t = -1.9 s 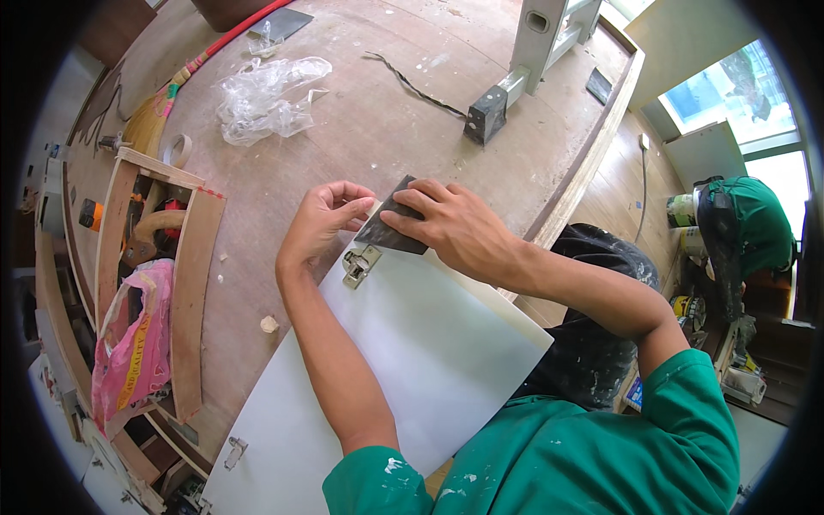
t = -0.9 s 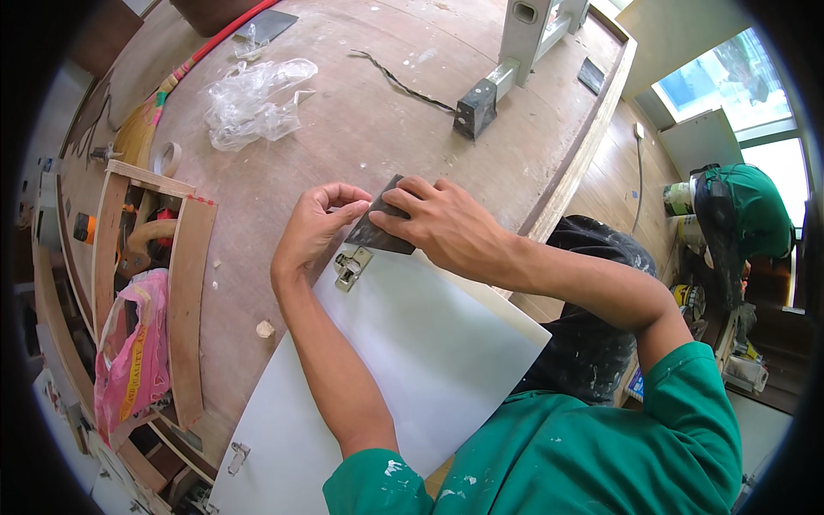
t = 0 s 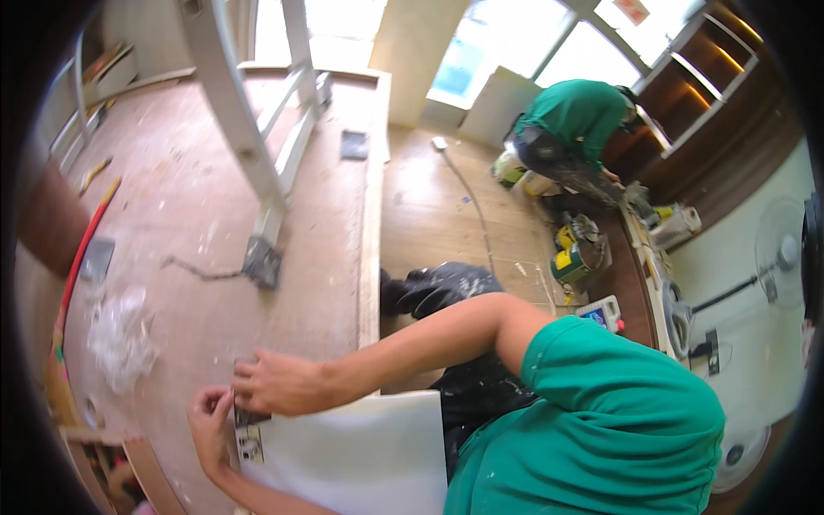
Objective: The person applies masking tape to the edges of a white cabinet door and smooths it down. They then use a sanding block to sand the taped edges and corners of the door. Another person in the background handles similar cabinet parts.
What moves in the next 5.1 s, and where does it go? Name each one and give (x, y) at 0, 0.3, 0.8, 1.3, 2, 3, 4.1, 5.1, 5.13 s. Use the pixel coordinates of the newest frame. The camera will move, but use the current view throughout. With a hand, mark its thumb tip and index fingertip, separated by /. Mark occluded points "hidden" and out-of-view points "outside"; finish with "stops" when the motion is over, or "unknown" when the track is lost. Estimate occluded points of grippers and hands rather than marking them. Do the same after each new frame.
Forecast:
dark square sanding plate: (250, 397) (250, 398) (249, 398) (248, 396) (249, 397) (322, 350) (471, 250) (563, 19) (547, 14)
left hand: (230, 396)/(229, 392) (230, 392)/(227, 387) (230, 393)/(226, 388) (231, 391)/(228, 388) (231, 391)/(228, 387) (208, 388)/(198, 373) (298, 23)/(280, 35) (320, 74)/(305, 103) (316, 89)/(305, 115)
right hand: (266, 407)/(258, 400) (260, 406)/(254, 399) (260, 402)/(248, 399) (259, 401)/(250, 397) (260, 400)/(250, 395) (348, 350)/(315, 342) (486, 266)/(474, 241) (574, 14)/(561, 21) (557, 7)/(543, 16)

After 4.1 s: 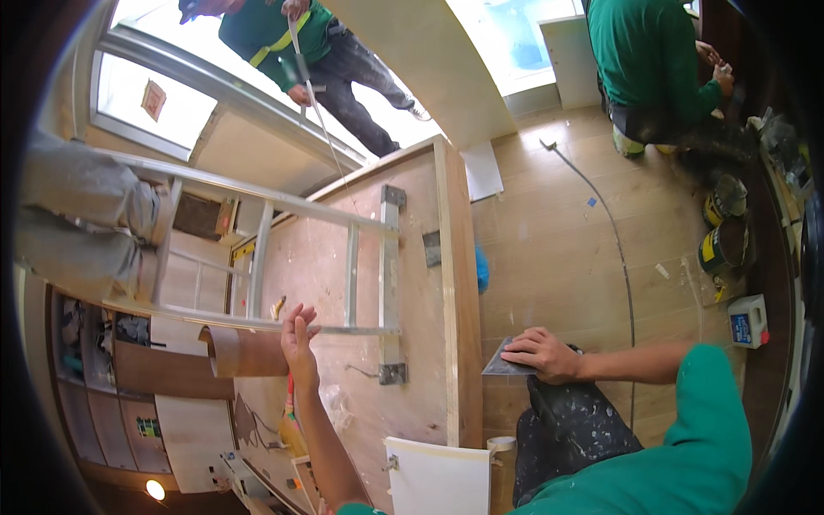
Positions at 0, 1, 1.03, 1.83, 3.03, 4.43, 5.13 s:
dark square sanding plate: (510, 359) (442, 68) (427, 74) (452, 113) (423, 92) (573, 423) (547, 447)
small plain white panel: (313, 97) (313, 97) (313, 97) (387, 116) (417, 174) (562, 514) outside
left hand: (296, 317)/(299, 303) (346, 275)/(358, 281) (352, 286)/(363, 291) (390, 343)/(397, 348) (491, 352)/(524, 306) outside outside
right hand: (533, 364)/(508, 356) (444, 43)/(460, 44) (422, 51)/(443, 48) (451, 106)/(455, 105) (419, 78)/(429, 87) (564, 423)/(569, 413) (540, 440)/(556, 420)

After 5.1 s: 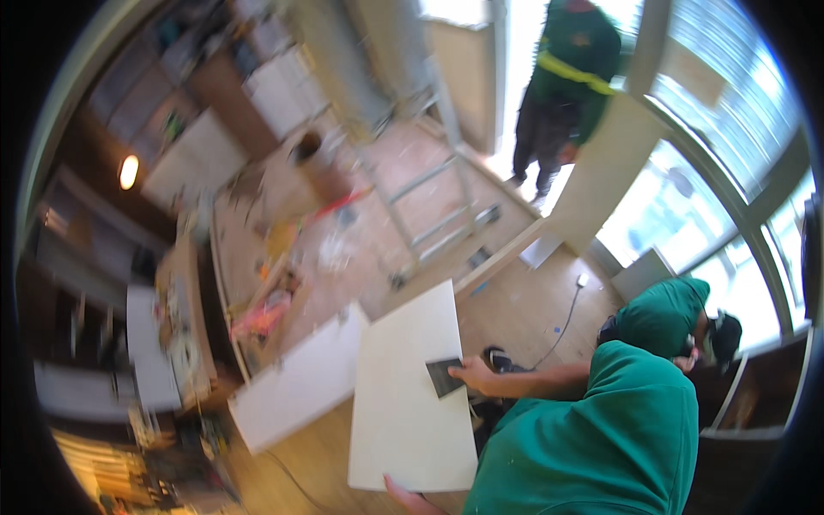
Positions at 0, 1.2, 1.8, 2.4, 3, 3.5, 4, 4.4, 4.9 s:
dark square sanding plate: (445, 376) (579, 245) (579, 228) (566, 184) (513, 324) (501, 329) (463, 319) (393, 311) (382, 349)
small plain white panel: (409, 393) (539, 252) (543, 236) (557, 154) (550, 117) (550, 117) hidden hidden hidden
left hand: (385, 474)/(391, 460) (400, 413)/(390, 413) (195, 270)/(164, 291) (252, 351)/(257, 354) (416, 415)/(421, 416) (370, 465)/(371, 463) (414, 461)/(419, 459) (358, 455)/(363, 455) (301, 424)/(304, 428)
right hand: (449, 370)/(456, 372) (584, 241)/(581, 244) (587, 224)/(582, 228) (572, 184)/(570, 186) (515, 317)/(516, 314) (497, 327)/(499, 323) (461, 318)/(463, 313) (394, 312)/(398, 311) (381, 347)/(385, 345)

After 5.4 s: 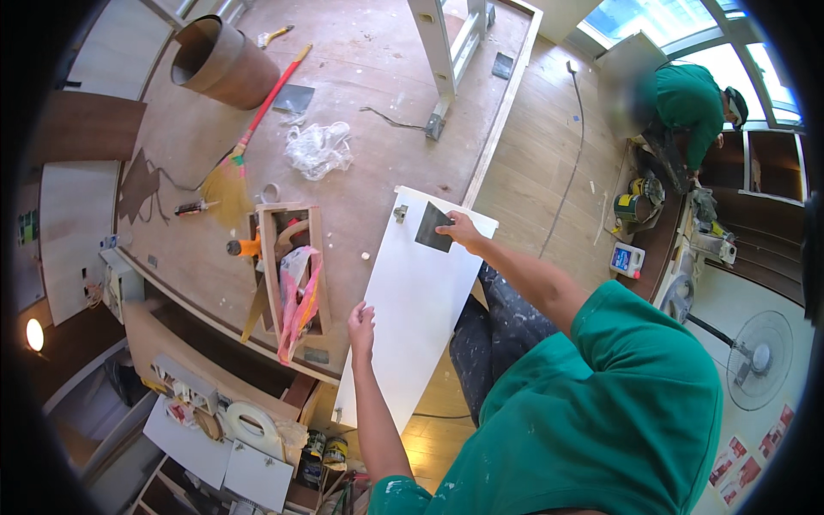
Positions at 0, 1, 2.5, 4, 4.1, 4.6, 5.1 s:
dark square sanding plate: (435, 228) (410, 202) stops
left hand: (370, 308)/(365, 303) (396, 200)/(396, 201) (395, 199)/(395, 198) (399, 196)/(397, 195) (398, 196)/(397, 194) (398, 197)/(397, 191) (397, 200)/(394, 198)
right hand: (436, 229)/(439, 222) (409, 200)/(413, 198) stops

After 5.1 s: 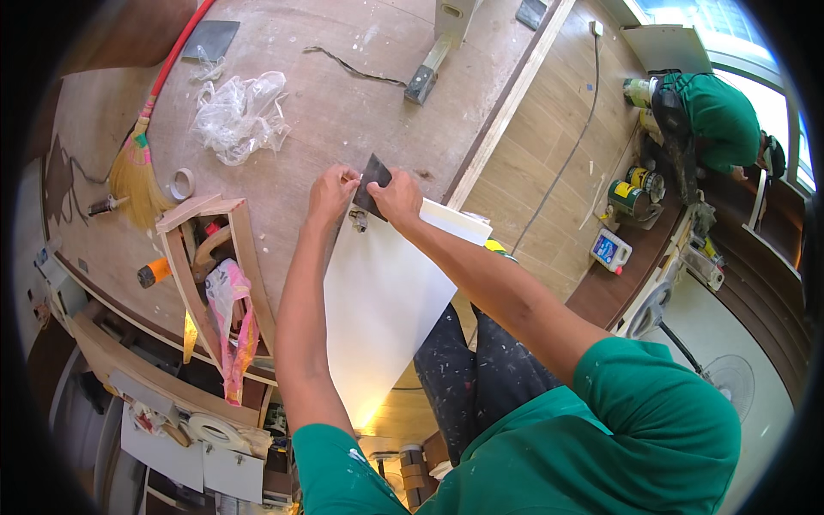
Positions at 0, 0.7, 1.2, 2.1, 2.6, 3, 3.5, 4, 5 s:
dark square sanding plate: (373, 187) (373, 187) (373, 186) (374, 186) (374, 189) (459, 225) (516, 262) (550, 293) (521, 307)
left hand: (356, 183)/(353, 178) (354, 187)/(353, 174) (355, 185)/(353, 179) (354, 185)/(352, 181) (335, 195)/(329, 189) (363, 179)/(340, 170) (287, 282)/(293, 282) (406, 381)/(411, 382) (539, 332)/(506, 315)
right hand: (374, 185)/(384, 184) (374, 185)/(382, 181) (374, 185)/(383, 180) (375, 184)/(384, 181) (375, 187)/(383, 184) (458, 221)/(464, 215) (516, 261)/(519, 256) (551, 292)/(554, 287) (521, 302)/(525, 291)

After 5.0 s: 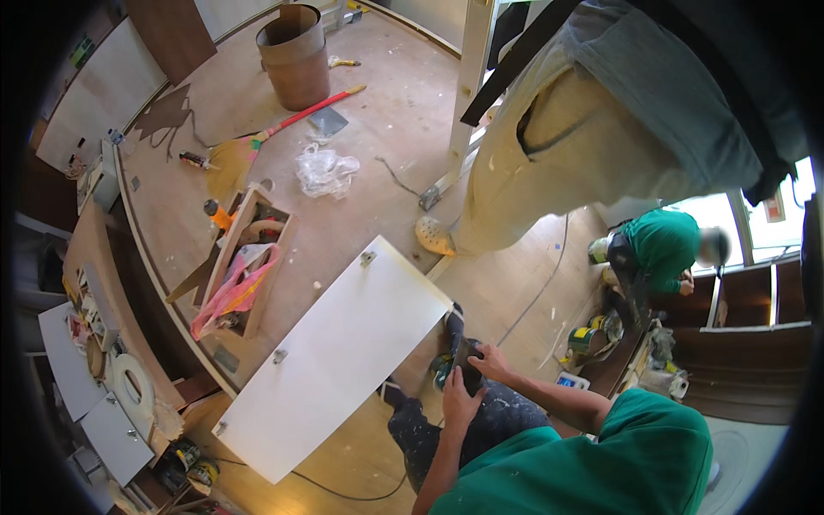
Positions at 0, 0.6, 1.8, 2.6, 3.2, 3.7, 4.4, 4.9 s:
dark square sanding plate: (469, 366) (421, 403) (381, 303) (402, 286) (431, 289) (433, 293) (435, 297) (436, 299)
left hand: (482, 388)/(454, 368) (414, 409)/(410, 392) (382, 307)/(377, 289) (400, 289)/(393, 275) (434, 288)/(432, 275) (441, 293)/(436, 276) (443, 297)/(439, 281) (449, 297)/(439, 283)
right hand: (469, 361)/(474, 359) (433, 397)/(434, 401) (489, 375)/(485, 372) (471, 328)/(471, 317) (448, 303)/(445, 290) (446, 300)/(446, 302) stops

